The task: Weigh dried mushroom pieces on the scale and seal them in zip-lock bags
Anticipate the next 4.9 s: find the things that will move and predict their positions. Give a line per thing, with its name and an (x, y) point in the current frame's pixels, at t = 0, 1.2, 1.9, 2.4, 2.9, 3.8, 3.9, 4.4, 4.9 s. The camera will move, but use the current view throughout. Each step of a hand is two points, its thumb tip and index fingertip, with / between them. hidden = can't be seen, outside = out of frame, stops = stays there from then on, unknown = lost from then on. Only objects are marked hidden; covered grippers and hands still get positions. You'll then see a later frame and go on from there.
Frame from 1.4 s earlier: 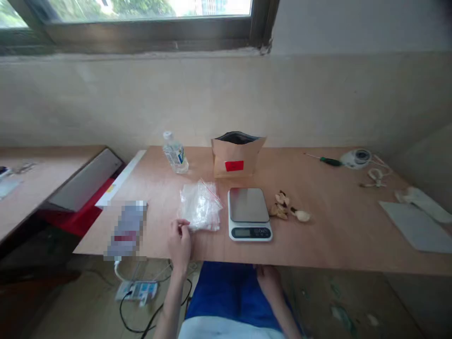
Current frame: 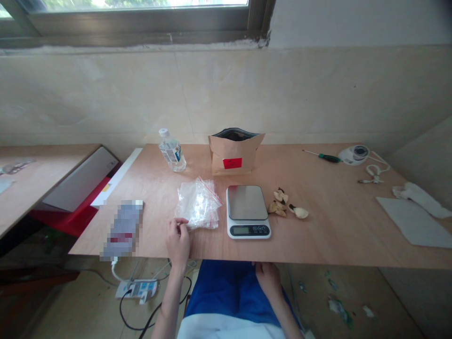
left hand: (182, 226)/(186, 224) (213, 247)/(213, 235) (226, 243)/(223, 230) (204, 219)/(202, 204) (198, 221)/(202, 210) stops
right hand: (260, 263)/(254, 265) (271, 269)/(260, 270) (259, 233)/(254, 236) (276, 198)/(271, 191) (272, 200)/(276, 188) (278, 199)/(278, 190) (278, 199)/(278, 190) (279, 200)/(278, 195) (282, 191)/(288, 184)

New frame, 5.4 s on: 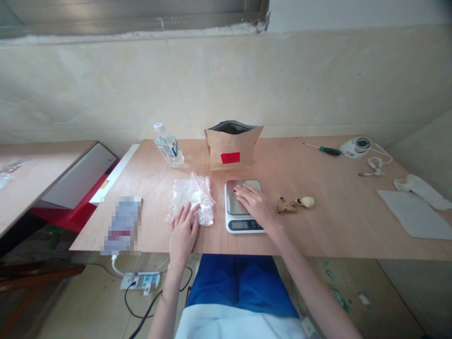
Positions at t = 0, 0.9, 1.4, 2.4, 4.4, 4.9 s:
flat tan dried mushroom piece: (285, 206) (288, 212) (253, 211) (253, 204) stops
rounded white dried mushroom piece: (307, 202) (307, 202) (307, 202) (268, 193) (266, 198) (266, 198)
left hand: (197, 218)/(199, 205) (196, 219)/(199, 206) (196, 219)/(199, 207) (195, 219)/(198, 207) (205, 199)/(202, 202) (211, 212)/(211, 208)
right hand: (239, 197)/(233, 189) (280, 209)/(281, 198) (242, 209)/(246, 206) (262, 192)/(264, 186) unknown

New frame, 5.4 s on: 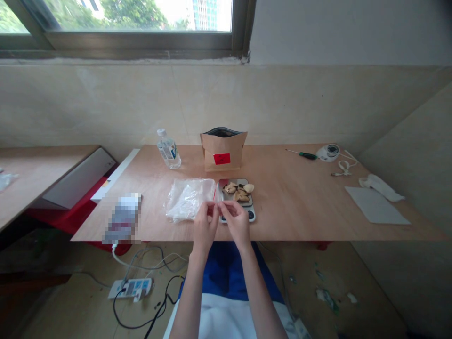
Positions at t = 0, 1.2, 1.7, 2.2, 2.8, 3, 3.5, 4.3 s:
clear zip-lock bag with red seal: (210, 193) (230, 200) (231, 199) (226, 202) (228, 201) (226, 200) (225, 199) hidden
cream and brown dried mushroom pieces: (230, 187) (230, 187) (230, 187) (230, 187) (236, 179) (229, 188) (230, 187) (241, 174)
flat tan dried mushroom piece: (241, 196) (241, 196) (242, 196) (242, 196) (230, 198) (225, 200) (224, 199) hidden
rounded white dried mushroom piece: (249, 187) (249, 188) (237, 196) (230, 203) (231, 203) (232, 204) (231, 202) hidden
left hand: (215, 207)/(216, 209) (212, 200)/(213, 196) (214, 197)/(215, 195) (208, 197)/(209, 200) stops
right hand: (223, 204)/(223, 205) (246, 188)/(245, 185) (250, 180)/(245, 172) (243, 202)/(239, 193) (250, 183)/(245, 179) (248, 179)/(241, 176) (230, 188)/(228, 183) (240, 179)/(237, 170)

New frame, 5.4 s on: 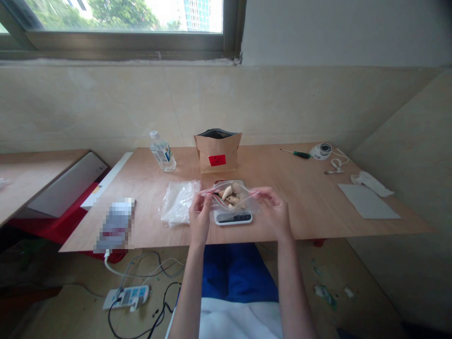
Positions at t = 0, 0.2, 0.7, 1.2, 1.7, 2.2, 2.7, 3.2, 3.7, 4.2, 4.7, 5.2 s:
clear zip-lock bag with red seal: (231, 199) (232, 197) (235, 199) (231, 209) (234, 213) (240, 214) (245, 219) (242, 217) (236, 210) (235, 211) (238, 213) (235, 232)
cream and brown dried mushroom pieces: (227, 192) (229, 188) (239, 195) hidden hidden hidden hidden hidden hidden hidden hidden hidden
flat tan dried mushroom piece: (232, 200) hidden hidden hidden (240, 203) (245, 204) (251, 208) (247, 206) (241, 204) (240, 205) (242, 206) (237, 223)
rounded white dried mushroom piece: (232, 204) (233, 204) (241, 207) (238, 218) (242, 220) (243, 226) (248, 231) (244, 227) (236, 219) (235, 220) (239, 222) (237, 238)
left hand: (209, 195)/(214, 193) (206, 193)/(211, 197) (208, 193)/(211, 195) (198, 193)/(206, 195) (205, 196)/(209, 202) (206, 198)/(210, 206) (215, 204)/(214, 206) (214, 202)/(213, 205) (211, 197)/(213, 199) (208, 199)/(210, 202) (217, 202)/(218, 204) (220, 217)/(219, 219)
right hand: (254, 196)/(253, 195) (257, 196)/(257, 198) (262, 194)/(261, 196) (258, 197)/(256, 199) (261, 198)/(257, 197) (274, 199)/(267, 200) (278, 202)/(273, 206) (272, 201)/(267, 204) (256, 202)/(253, 197) (257, 201)/(251, 200) (257, 200)/(253, 201) (249, 215)/(245, 217)

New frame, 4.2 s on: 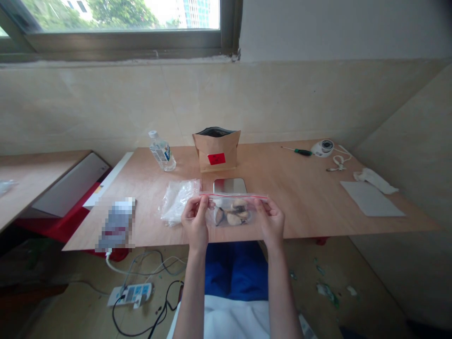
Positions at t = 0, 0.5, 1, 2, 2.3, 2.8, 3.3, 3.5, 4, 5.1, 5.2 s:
clear zip-lock bag with red seal: (233, 210) (236, 212) (235, 231) (229, 211) stops
flat tan dried mushroom piece: (239, 203) (241, 204) (237, 222) (230, 203) (233, 203) (231, 205) (233, 206) (233, 206) (232, 206) hidden hidden
rounded white dried mushroom piece: (234, 218) (238, 220) (236, 237) (228, 217) (233, 216) stops
left hand: (206, 198)/(208, 201) (216, 201)/(217, 203) (219, 216)/(219, 218) unknown
right hand: (255, 200)/(250, 198) (256, 199)/(252, 200) (248, 213)/(244, 215) (241, 199)/(239, 200) (244, 198)/(242, 199) (241, 200)/(240, 200) (242, 200)/(241, 201) (243, 200)/(242, 200) (240, 201)/(239, 200) stops

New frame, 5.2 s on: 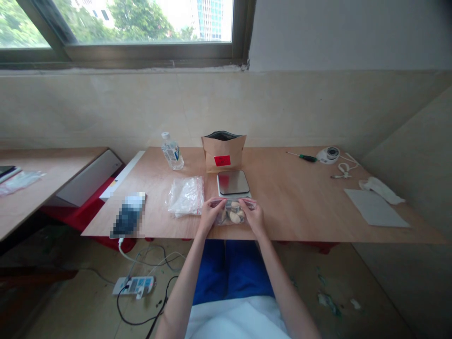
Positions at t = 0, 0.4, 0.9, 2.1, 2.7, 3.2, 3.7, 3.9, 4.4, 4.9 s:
clear zip-lock bag with red seal: (232, 212) (231, 212) (230, 213) (230, 215) (229, 214) (232, 216) (233, 215) (241, 215) (275, 199) (270, 184)
rounded white dried mushroom piece: (235, 218) (234, 218) (233, 218) (234, 220) (232, 220) (237, 222) (236, 223) (248, 223) (282, 201) hidden
right hand: (241, 201)/(239, 201) (237, 202)/(236, 203) (237, 203)/(237, 203) (235, 204)/(234, 205) (232, 203)/(231, 205) (245, 200)/(239, 204) (254, 200)/(243, 208) (263, 196)/(256, 206) (285, 188)/(294, 184) (262, 184)/(265, 180)

